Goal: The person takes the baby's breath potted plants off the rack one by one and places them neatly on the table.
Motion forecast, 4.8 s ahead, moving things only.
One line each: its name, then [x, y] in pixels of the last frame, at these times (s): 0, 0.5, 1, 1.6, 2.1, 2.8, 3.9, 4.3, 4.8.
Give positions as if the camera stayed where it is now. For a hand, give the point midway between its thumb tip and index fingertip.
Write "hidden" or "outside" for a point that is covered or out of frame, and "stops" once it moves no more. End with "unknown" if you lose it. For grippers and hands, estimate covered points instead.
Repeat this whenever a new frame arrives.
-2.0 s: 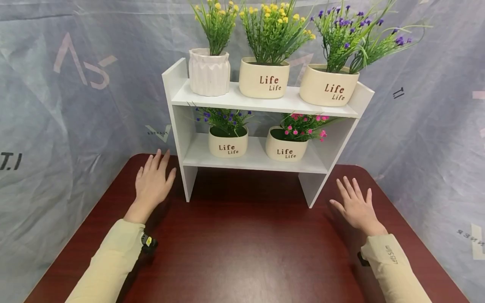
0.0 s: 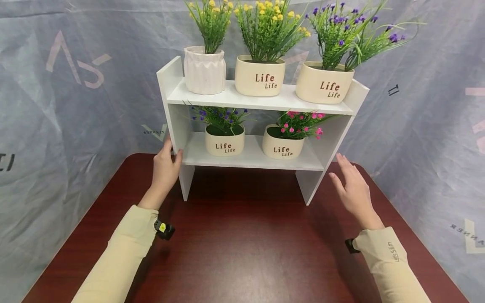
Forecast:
right hand: [335, 164] [338, 157] [333, 153] [312, 142] [295, 131] [284, 123] [269, 107] [257, 93] [245, 78]

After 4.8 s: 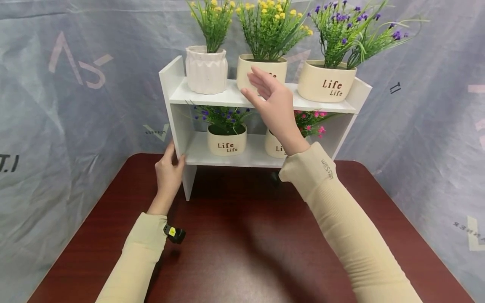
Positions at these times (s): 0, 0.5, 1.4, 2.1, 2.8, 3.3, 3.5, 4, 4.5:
left hand: [180, 144] [180, 145] [180, 145] [179, 145] [176, 132] stops
right hand: [247, 77] [231, 70] [215, 68] [212, 64] [211, 66] [212, 68] [211, 68] [208, 70] [205, 71]

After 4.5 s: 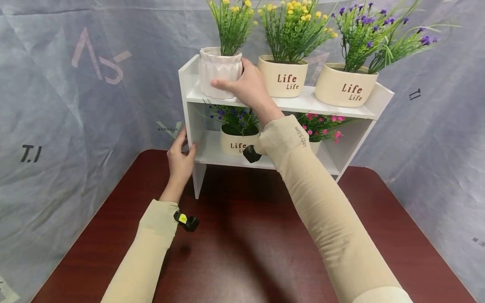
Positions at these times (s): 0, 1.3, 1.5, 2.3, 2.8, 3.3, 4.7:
white ribbed pot with yellow flowers: [220, 73] [234, 69] [236, 69] [231, 102] [228, 127] [227, 148] [228, 188]
right hand: [223, 70] [239, 67] [243, 69] [237, 104] [235, 129] [233, 149] [232, 186]

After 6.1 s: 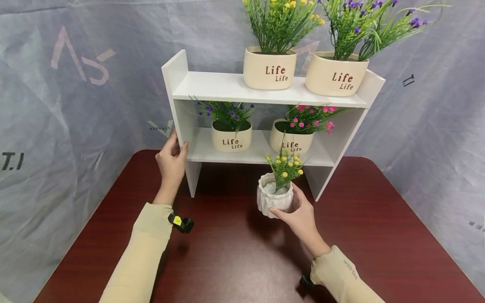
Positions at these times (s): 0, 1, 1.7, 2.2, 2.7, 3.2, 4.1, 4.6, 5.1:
white ribbed pot with yellow flowers: [274, 196] [303, 203] [310, 208] [310, 209] [310, 211] [310, 215] stops
right hand: [280, 195] [309, 203] [316, 206] [317, 207] [317, 210] [313, 217] [327, 205] [344, 190] [349, 181]

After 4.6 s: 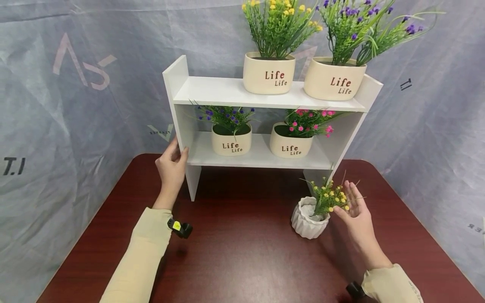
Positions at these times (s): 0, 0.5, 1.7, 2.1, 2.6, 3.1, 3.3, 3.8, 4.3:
right hand: [344, 193] [348, 184] [354, 143] [353, 127] [336, 107] [314, 84] [307, 78] [298, 66] [292, 65]

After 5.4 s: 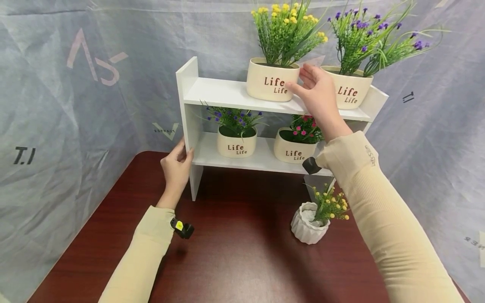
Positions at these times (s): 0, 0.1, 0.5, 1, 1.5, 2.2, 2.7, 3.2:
cream oval Life pot with yellow flowers: [273, 81] [272, 81] [273, 80] [273, 80] [275, 81] [273, 80] [279, 80] [284, 96]
right hand: [297, 71] [295, 71] [291, 71] [289, 71] [284, 73] [285, 75] [293, 79] [300, 103]

